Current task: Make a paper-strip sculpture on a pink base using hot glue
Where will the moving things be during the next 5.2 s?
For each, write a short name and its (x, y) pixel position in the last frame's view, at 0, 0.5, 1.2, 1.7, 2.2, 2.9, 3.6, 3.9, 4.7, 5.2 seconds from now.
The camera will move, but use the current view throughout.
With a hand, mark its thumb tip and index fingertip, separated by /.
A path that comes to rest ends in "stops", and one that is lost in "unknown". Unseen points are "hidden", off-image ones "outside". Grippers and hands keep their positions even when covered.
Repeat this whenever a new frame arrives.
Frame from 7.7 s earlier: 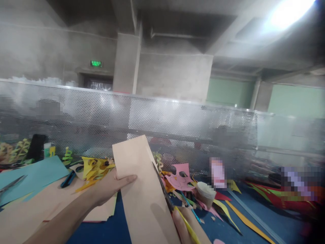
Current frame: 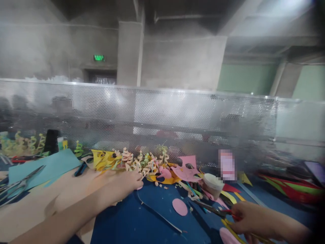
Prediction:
scissors with red and yellow handles: (230, 217) (238, 216) (223, 232) stops
narrow peach paper strip: (158, 215) outside (156, 231) (153, 233) (157, 231) (154, 229) (152, 220) (152, 221) (153, 238) (152, 230)
left hand: (137, 183)/(139, 189) (162, 239)/outside (160, 232)/outside (146, 238)/outside (145, 236)/outside (146, 231)/(146, 238) (147, 220)/(150, 222) (146, 218)/(147, 225) (145, 224)/(148, 228) (148, 220)/(150, 208)
right hand: (234, 225)/(238, 229) (234, 218)/(245, 230) (183, 205)/(180, 200) (176, 221)/(168, 213) (171, 222)/(171, 234) (159, 230)/(155, 228) (159, 224)/(155, 228) (159, 222)/(156, 230) (155, 229)/(153, 235) (150, 222)/(152, 225)

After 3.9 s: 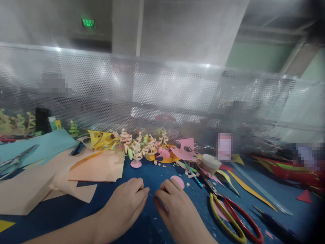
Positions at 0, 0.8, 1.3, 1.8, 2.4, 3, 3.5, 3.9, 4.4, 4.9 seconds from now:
narrow peach paper strip: (151, 195) (152, 209) (151, 202) (147, 205) (144, 204) (144, 209) (144, 213) (146, 214) stops
left hand: (145, 193)/(146, 199) (144, 198)/(147, 201) (148, 195)/(150, 185) (152, 194)/(149, 182) (151, 189)/(151, 186) (155, 195)/(158, 198) (151, 199)/(154, 203) (155, 203)/(153, 203) (156, 210)/(154, 210) (157, 209)/(153, 212)
right hand: (159, 196)/(156, 203) (155, 202)/(153, 208) (150, 197)/(151, 199) (154, 191)/(155, 192) (155, 191)/(152, 194) (158, 193)/(154, 192) (155, 188)/(152, 196) (154, 199)/(155, 204) (154, 204)/(155, 208) (155, 207)/(154, 210)

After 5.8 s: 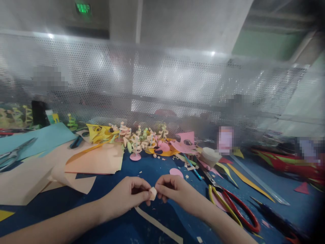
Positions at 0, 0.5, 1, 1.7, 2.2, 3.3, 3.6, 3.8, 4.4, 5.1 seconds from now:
narrow peach paper strip: (144, 205) (141, 204) (138, 204) (137, 206) (137, 205) (132, 202) (130, 202) (129, 203) (123, 209) (125, 205)
left hand: (153, 196)/(155, 200) (151, 193)/(151, 191) (150, 184)/(150, 195) (152, 193)/(151, 201) (152, 183)/(152, 196) (149, 193)/(150, 193) (150, 193)/(149, 195) (149, 193)/(148, 195) (151, 189)/(148, 198) (152, 188)/(150, 189)
right hand: (154, 187)/(157, 194) (156, 185)/(155, 192) (155, 186)/(155, 192) (153, 188)/(153, 195) (152, 183)/(156, 190) (151, 183)/(153, 190) (151, 184)/(152, 192) (151, 184)/(151, 191) (151, 185)/(152, 192) (152, 182)/(154, 190)

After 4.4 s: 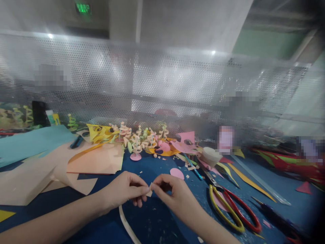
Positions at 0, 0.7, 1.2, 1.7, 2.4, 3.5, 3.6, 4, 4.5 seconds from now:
left hand: (151, 190)/(149, 198) (152, 188)/(150, 189) (154, 190)/(150, 193) (151, 190)/(149, 196) (151, 187)/(149, 193) (151, 188)/(150, 193) (151, 188)/(150, 193) (151, 189)/(150, 195) (152, 188)/(150, 196)

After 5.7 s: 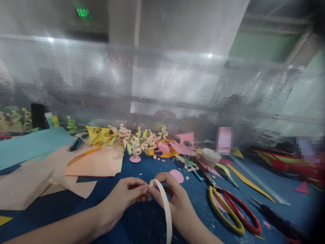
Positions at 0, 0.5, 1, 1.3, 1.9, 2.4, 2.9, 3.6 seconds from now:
narrow peach paper strip: (164, 198) (166, 195) (165, 198) (163, 198) (150, 194) (151, 198) (149, 196) (147, 192)
left hand: (151, 186)/(152, 192) (152, 191)/(152, 195) (151, 191)/(150, 195) (152, 190)/(148, 192) (151, 192)/(152, 194) (154, 188)/(151, 192) (151, 186)/(149, 189) (149, 183)/(147, 184)
right hand: (151, 189)/(155, 189) (150, 187)/(152, 190) (149, 187)/(155, 190) (151, 192)/(148, 195) (152, 189)/(151, 193) (153, 185)/(156, 178) (151, 185)/(153, 185) (153, 193)/(148, 192)

